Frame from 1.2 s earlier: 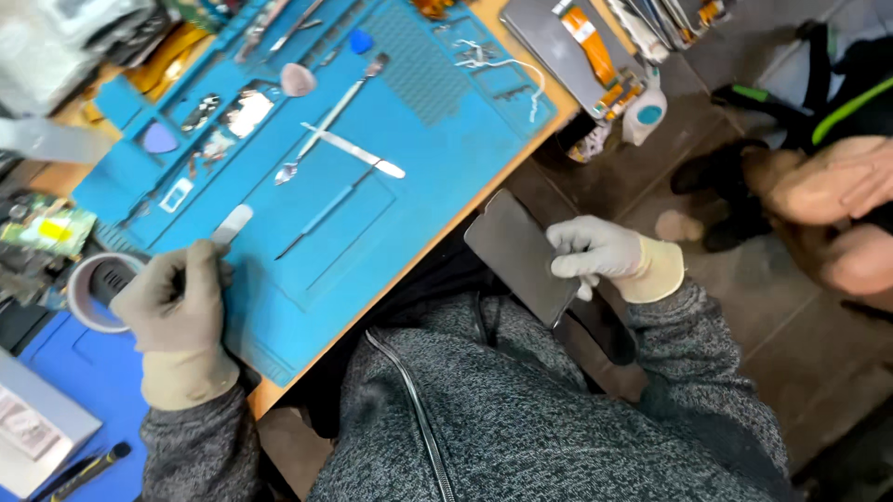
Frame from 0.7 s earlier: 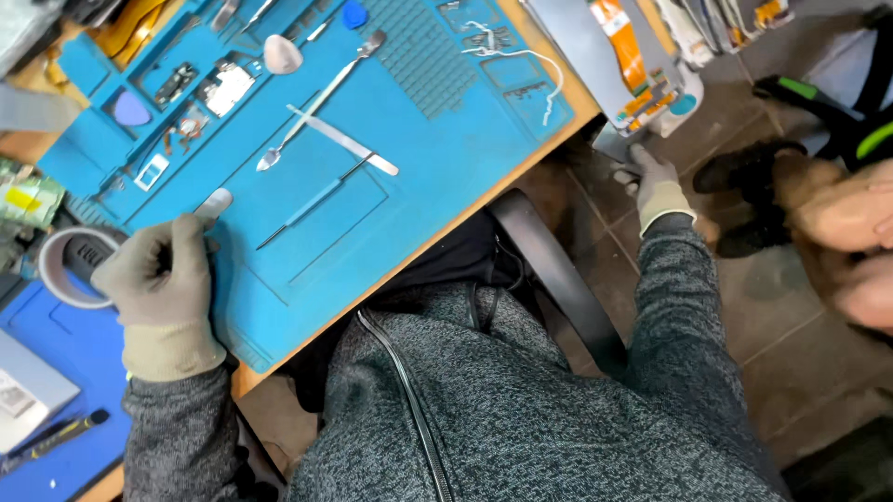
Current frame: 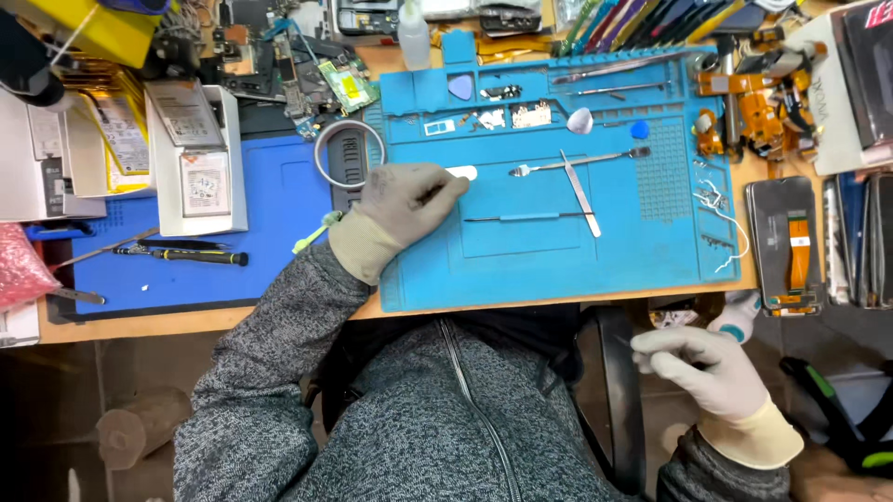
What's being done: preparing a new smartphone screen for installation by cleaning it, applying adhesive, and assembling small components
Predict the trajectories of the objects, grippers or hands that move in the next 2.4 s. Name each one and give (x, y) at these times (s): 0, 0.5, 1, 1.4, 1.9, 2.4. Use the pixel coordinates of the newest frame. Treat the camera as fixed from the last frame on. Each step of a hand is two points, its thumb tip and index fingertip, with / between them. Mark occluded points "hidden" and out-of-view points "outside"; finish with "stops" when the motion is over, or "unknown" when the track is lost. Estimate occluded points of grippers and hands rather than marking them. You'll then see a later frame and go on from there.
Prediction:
left hand: (461, 179)/(449, 193) (462, 182)/(445, 200) (447, 171)/(472, 142) (462, 178)/(473, 173) (447, 160)/(454, 156) (417, 167)/(428, 119)
right hand: (655, 355)/(637, 342) (582, 189)/(593, 154) (538, 179)/(489, 158) (506, 176)/(468, 159) (449, 199)/(533, 102) (473, 171)/(478, 168)

